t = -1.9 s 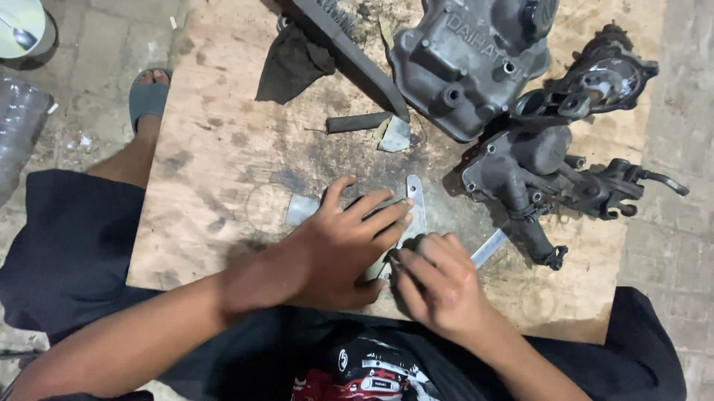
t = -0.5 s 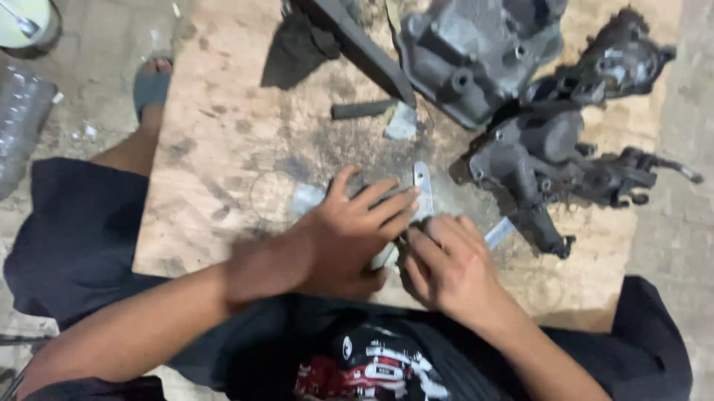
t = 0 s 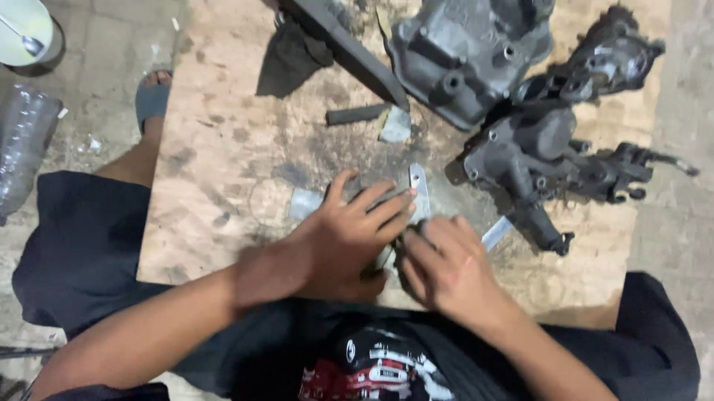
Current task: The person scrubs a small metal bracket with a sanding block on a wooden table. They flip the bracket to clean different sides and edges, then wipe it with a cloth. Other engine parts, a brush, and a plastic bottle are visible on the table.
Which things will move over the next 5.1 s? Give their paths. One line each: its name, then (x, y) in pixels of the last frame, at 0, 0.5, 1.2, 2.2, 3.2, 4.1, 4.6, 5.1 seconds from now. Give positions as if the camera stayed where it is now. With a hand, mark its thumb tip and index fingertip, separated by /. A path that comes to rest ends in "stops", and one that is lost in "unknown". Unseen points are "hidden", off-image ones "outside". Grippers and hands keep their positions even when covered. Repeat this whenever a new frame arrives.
dark folded sanding pad: (404, 237) (403, 240) (401, 246) (409, 245) (405, 258) (402, 251) (417, 262) (406, 265)
right hand: (407, 252)/(404, 239) (404, 253)/(398, 236) (401, 265)/(394, 255) (409, 260)/(406, 243) (402, 275)/(398, 256) (400, 267)/(397, 251) (411, 274)/(407, 265) (399, 282)/(397, 268)

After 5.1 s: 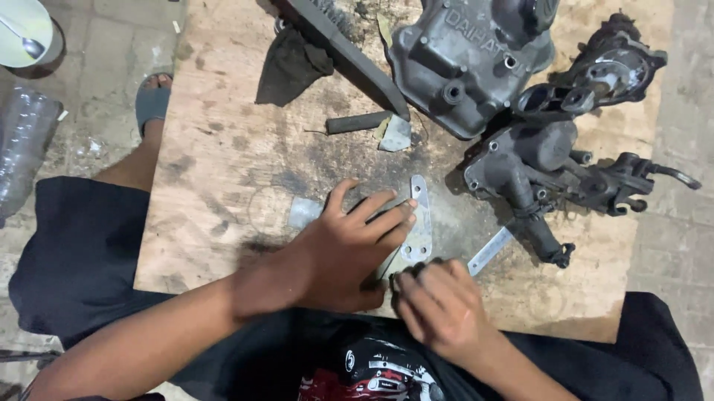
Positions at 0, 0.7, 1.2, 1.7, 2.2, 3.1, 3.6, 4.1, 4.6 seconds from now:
dark folded sanding pad: (406, 273) (411, 260) (410, 253) (411, 249) (402, 262) stops
right hand: (399, 290)/(396, 276) (413, 268)/(408, 267) (413, 265)/(410, 249) (411, 266)/(405, 248) (404, 278)/(400, 257) (412, 276)/(404, 261) (401, 288)/(397, 262) (393, 288)/(390, 272) (393, 297)/(385, 275)

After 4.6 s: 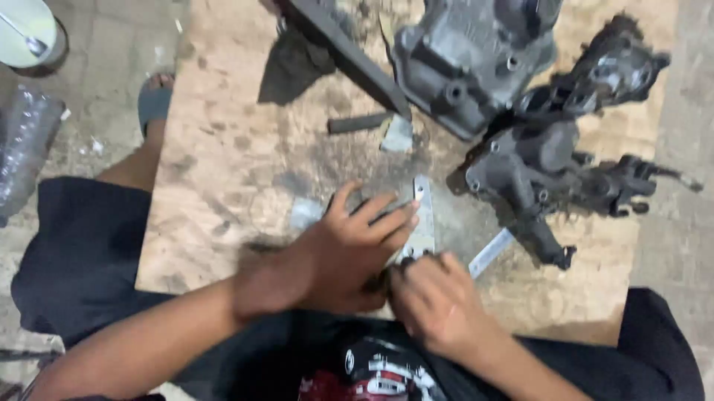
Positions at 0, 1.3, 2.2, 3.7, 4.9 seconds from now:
dark folded sanding pad: (404, 264) (398, 269) (402, 252) (407, 270) (426, 262)
left hand: (379, 294)/(412, 222) (379, 290)/(411, 223) (389, 295)/(410, 223) (398, 308)/(416, 232) (393, 308)/(418, 233)
right hand: (395, 298)/(387, 276) (398, 292)/(392, 270) (408, 267)/(401, 252) (404, 286)/(404, 277) (427, 268)/(432, 270)

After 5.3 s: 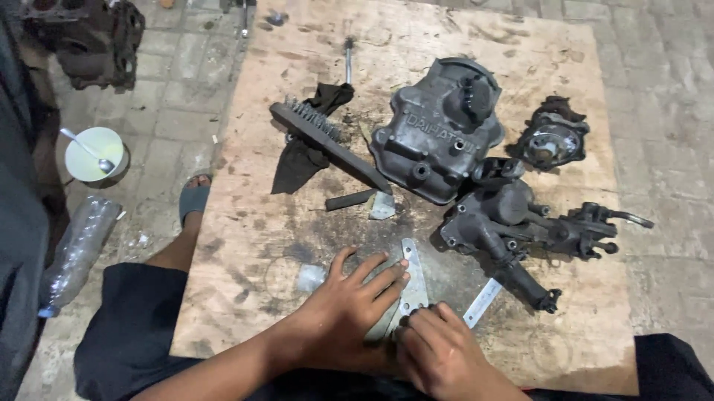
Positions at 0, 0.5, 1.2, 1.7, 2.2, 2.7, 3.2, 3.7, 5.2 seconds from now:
dark folded sanding pad: (408, 320) (408, 319) (423, 295) (420, 298) (414, 299) (422, 293) (422, 297) (412, 297) (420, 285)
left hand: (400, 364)/(403, 286) (399, 359)/(405, 283) (389, 341)/(403, 276) (391, 348)/(402, 277) (395, 351)/(404, 280) (391, 345)/(402, 290) (392, 349)/(398, 297) (389, 344)/(397, 294) (392, 357)/(395, 291)
right hand: (397, 345)/(400, 342) (400, 335)/(401, 339) (423, 302)/(427, 302) (427, 300)/(427, 314) (416, 312)/(420, 316) (425, 301)/(432, 314) (423, 306)/(423, 298) (411, 312)/(412, 300) (421, 292)/(424, 295)

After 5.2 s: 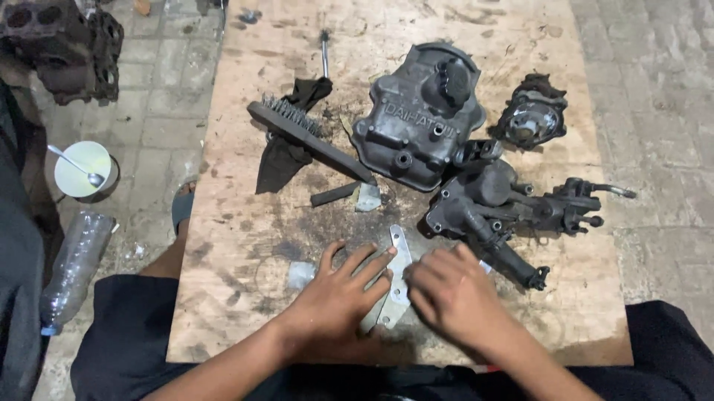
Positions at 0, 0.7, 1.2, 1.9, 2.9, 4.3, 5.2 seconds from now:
small metal bracket with holes: (397, 277) (397, 278) (394, 274) (393, 275) (395, 276) (395, 277) (398, 263)
dark folded sanding pad: (412, 274) (408, 281) (400, 284) (409, 274) (412, 264) (421, 273) (423, 272)
left hand: (388, 347)/(387, 281) (380, 337)/(387, 282) (375, 337)/(386, 281) (390, 343)/(382, 284) (375, 338)/(379, 284) (391, 332)/(392, 264) (406, 350)/(405, 283)
right hand: (413, 281)/(416, 284) (409, 285)/(412, 294) (400, 298)/(405, 296) (409, 279)/(411, 282) (416, 276)/(419, 271) (421, 281)/(419, 272) (422, 276)/(422, 273)

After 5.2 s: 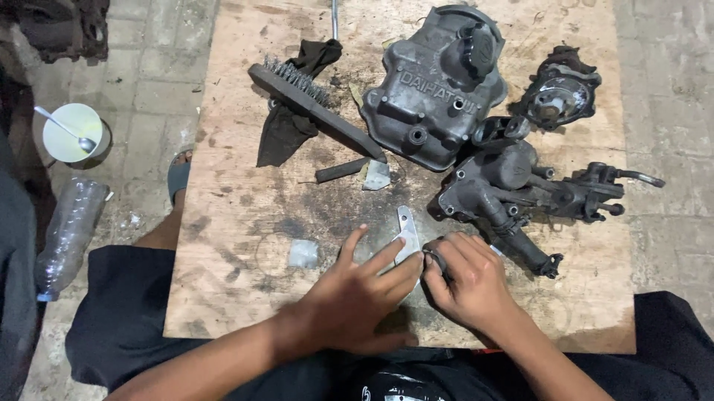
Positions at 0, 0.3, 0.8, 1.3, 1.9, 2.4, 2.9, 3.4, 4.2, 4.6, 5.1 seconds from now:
small metal bracket with holes: (408, 247) (406, 250) (405, 260) (405, 257) (407, 256) (407, 257) (412, 247) (433, 259) (457, 241) (456, 240) (447, 252)
dark folded sanding pad: (434, 257) (434, 256) (435, 258) (437, 256) (438, 257) (437, 255) (444, 252) (451, 264) (463, 287) stops
left hand: (414, 337)/(415, 269) (409, 350)/(406, 284) (397, 323)/(385, 306) (415, 335)/(369, 315) (409, 333)/(384, 301) (397, 292)/(394, 234) (408, 277)/(404, 235) (425, 266)/(435, 263) (419, 256)/(410, 272) (416, 257)/(412, 271) (422, 269)/(416, 281)
right hand: (432, 261)/(433, 258) (432, 261)/(430, 258) (434, 263)/(434, 260) (434, 258)/(436, 260) (434, 258)/(434, 257) (430, 253)/(430, 252) (441, 252)/(431, 243) (441, 255)/(442, 253) (480, 223)/(496, 221) (478, 226)/(491, 219) (460, 252)/(475, 239)

